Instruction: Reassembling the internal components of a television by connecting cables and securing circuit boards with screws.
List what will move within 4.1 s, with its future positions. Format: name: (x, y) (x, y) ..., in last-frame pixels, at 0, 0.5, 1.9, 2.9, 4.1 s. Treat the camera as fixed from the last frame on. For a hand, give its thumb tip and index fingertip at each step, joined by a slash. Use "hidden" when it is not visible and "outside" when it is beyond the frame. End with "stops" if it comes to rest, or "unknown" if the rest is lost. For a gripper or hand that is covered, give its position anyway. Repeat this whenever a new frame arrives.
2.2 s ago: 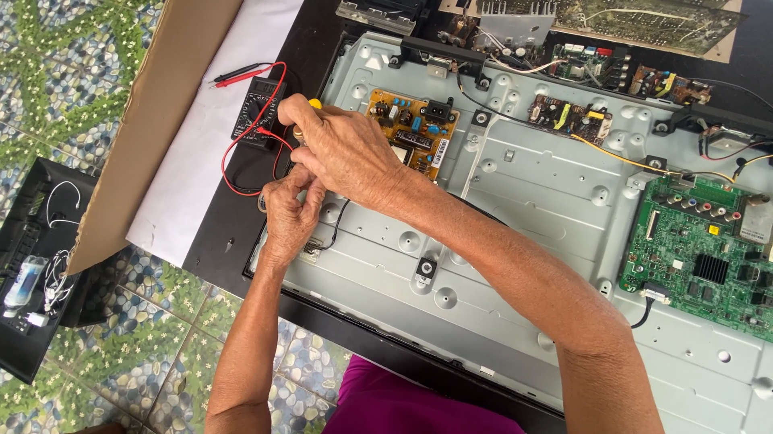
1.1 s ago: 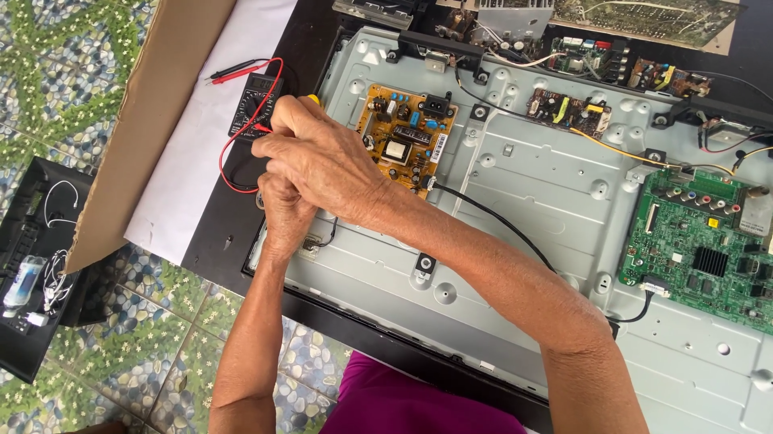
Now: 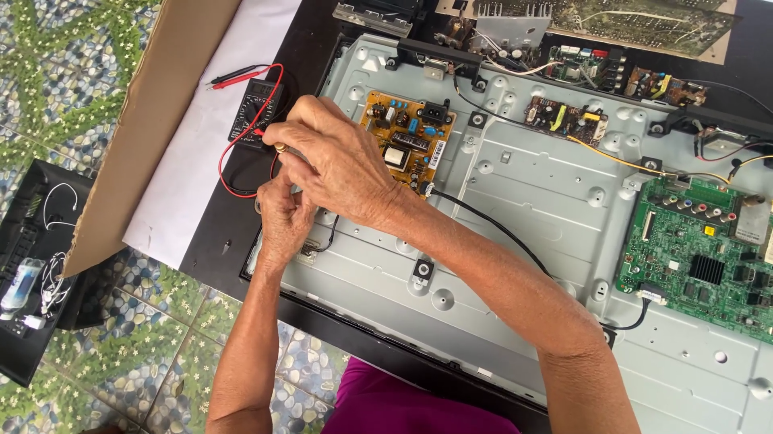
clear-handled screwdriver with brass cap: (281, 149) (283, 153) (285, 148) (286, 148) (539, 169)
left hand: (315, 182)/(315, 181) (318, 183)/(315, 182) (322, 178)/(318, 166) (334, 188)/(330, 188) (447, 214)/(449, 230)
right hand: (281, 150)/(266, 139) (279, 159)/(265, 131) (272, 152)/(271, 132) (276, 147)/(271, 141) (562, 133)/(575, 122)

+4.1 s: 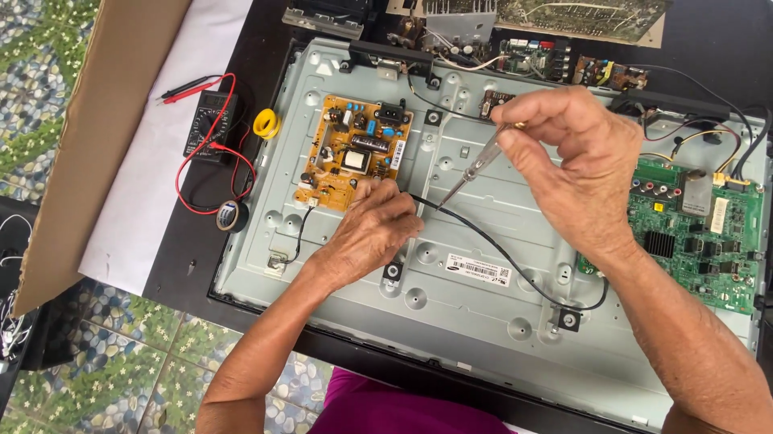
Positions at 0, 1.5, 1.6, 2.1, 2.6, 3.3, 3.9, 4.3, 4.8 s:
clear-handled screwdriver with brass cap: (481, 163) (369, 197) (369, 197) (364, 198) (361, 199) (356, 193) stops
left hand: (406, 214)/(409, 229) (377, 219)/(373, 202) (379, 215)/(375, 205) (378, 212)/(371, 206) (377, 215)/(372, 207) (378, 214)/(365, 210) (375, 212)/(371, 206) (373, 212)/(370, 188) (370, 206)/(361, 189)
right hand: (498, 125)/(508, 114) (360, 174)/(362, 171) (360, 173)/(362, 171) (354, 179)/(354, 179) (354, 175)/(353, 181) (346, 176)/(341, 179) (342, 187)/(333, 178) (346, 179)/(325, 173) (342, 186)/(334, 180)

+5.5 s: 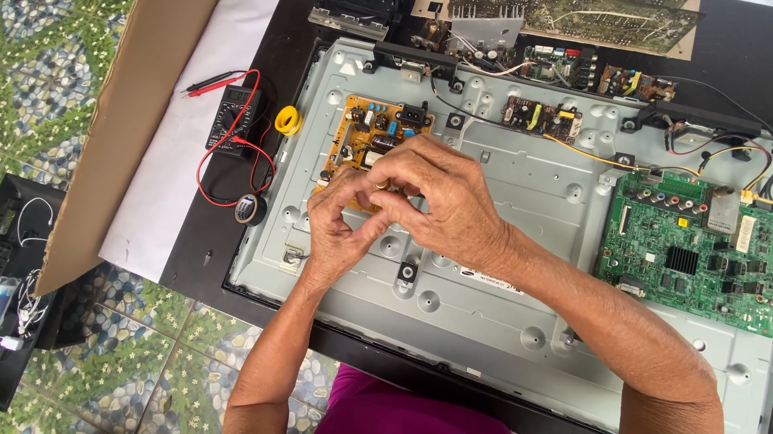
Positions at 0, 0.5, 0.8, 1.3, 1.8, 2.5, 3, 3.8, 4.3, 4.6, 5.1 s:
left hand: (398, 210)/(383, 188) (396, 204)/(390, 193) (397, 207)/(391, 193) (390, 224)/(393, 218) (402, 219)/(393, 216) (402, 220)/(395, 218) (407, 217)/(397, 216) (401, 218)/(394, 209) (395, 217)/(386, 228) (394, 219)/(390, 224) (396, 222)/(392, 220)
right hand: (368, 187)/(368, 177) (368, 185)/(357, 175) (366, 188)/(363, 179) (373, 189)/(375, 176) (369, 189)/(365, 185) (371, 197)/(370, 183) (374, 190)/(370, 181) (371, 189)/(365, 195) (387, 199)/(371, 182) (391, 192)/(380, 196) (393, 195)/(372, 193)

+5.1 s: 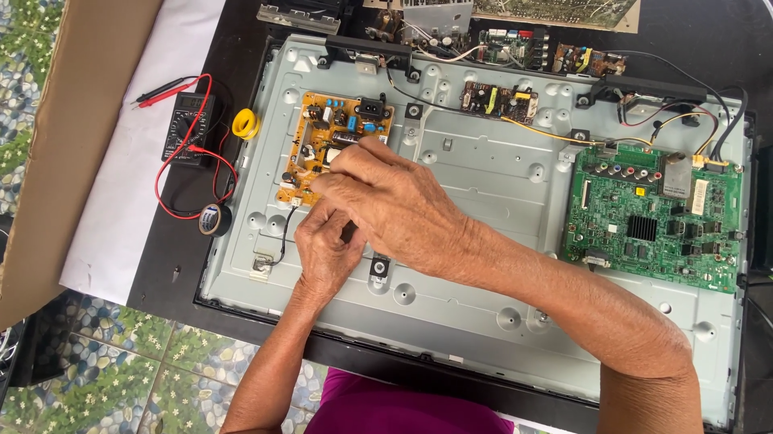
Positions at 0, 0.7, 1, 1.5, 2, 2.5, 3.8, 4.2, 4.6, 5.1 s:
clear-handled screwdriver with brass cap: hidden hidden (412, 199) (491, 213) (496, 211) (416, 175) (600, 120) (546, 121) (469, 65) (418, 81)
left hand: (360, 217)/(357, 214) (368, 215)/(360, 208) (373, 218)/(374, 215) (412, 237)/(408, 240) (389, 210)/(425, 212) (420, 193)/(425, 155) (414, 163)/(410, 173) (417, 159)/(409, 167) (327, 102)/(337, 97) (361, 94)/(382, 88)
right hand: (344, 188)/(321, 189) (360, 190)/(337, 191) (415, 178)/(382, 174) (522, 188)/(507, 184) (526, 187)/(509, 182) (586, 231)/(496, 133) (645, 123)/(627, 100) (575, 122)/(569, 95) (503, 36)/(478, 36) (412, 66)/(414, 74)

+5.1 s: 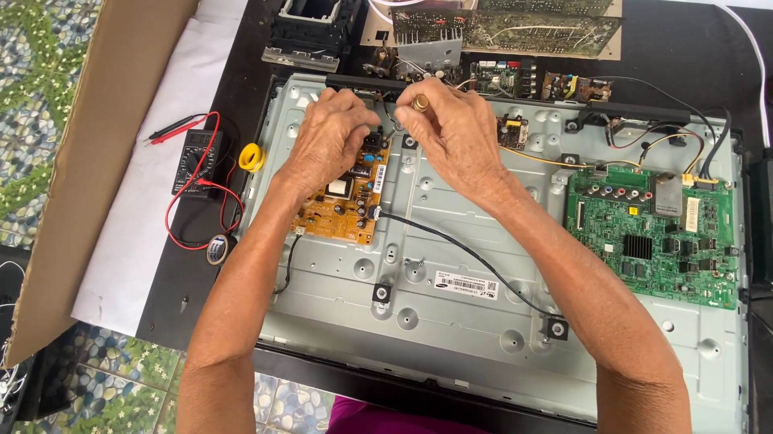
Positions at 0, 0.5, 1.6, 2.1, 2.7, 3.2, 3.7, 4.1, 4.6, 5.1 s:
clear-handled screwdriver with brass cap: (408, 118) (414, 113) (471, 100) (419, 128) (401, 131) (401, 126) (409, 143) (409, 150) (417, 159) (423, 164)
orange power supply board: (339, 182) (339, 182) (339, 182) (336, 187) (336, 188) (334, 189) (337, 208) stops
left hand: (358, 128)/(378, 122) (371, 146)/(374, 135) (339, 137)/(348, 104) (303, 178)/(291, 170) (308, 190)/(291, 170) (302, 191)/(287, 168) (316, 210)/(301, 176) (320, 208)/(307, 170) (317, 207)/(308, 172) (315, 205)/(304, 173)
right hand: (402, 106)/(404, 112) (409, 103)/(410, 108) (456, 90)/(458, 91) (411, 136)/(411, 136) (370, 139)/(377, 138) (370, 135)/(374, 135) (380, 151)/(380, 154) (364, 161)/(376, 164) (369, 170)/(380, 153) (367, 172)/(372, 153)

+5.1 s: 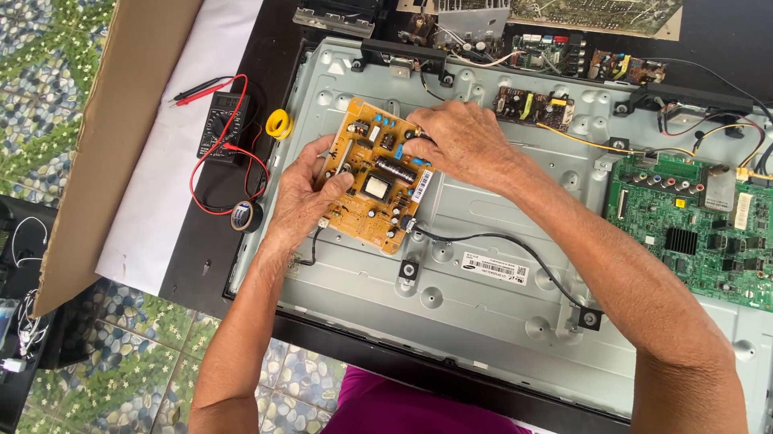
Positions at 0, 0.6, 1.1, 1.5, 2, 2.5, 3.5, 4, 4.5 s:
clear-handled screwdriver with brass cap: (465, 140) (469, 139) (470, 141) (471, 142) (470, 143) (472, 142) (456, 140) (494, 215) (481, 228)
short black cable with white connector: (314, 246) (315, 223) (319, 223) (307, 232) (273, 247) (307, 254) (307, 254) (307, 254) hidden
left hand: (350, 176)/(339, 142) (325, 215)/(315, 212) (320, 217)/(317, 224) (308, 228)/(307, 230) (264, 230)/(262, 238) (331, 241)/(329, 232) (349, 154)/(343, 131) stops
right hand: (406, 145)/(411, 125) (406, 145)/(421, 129) (405, 149)/(423, 134) (406, 150)/(424, 135) (407, 152)/(424, 141) (409, 150)/(425, 139) (408, 141)/(418, 138) (415, 226)/(423, 216) (423, 227)/(426, 224)

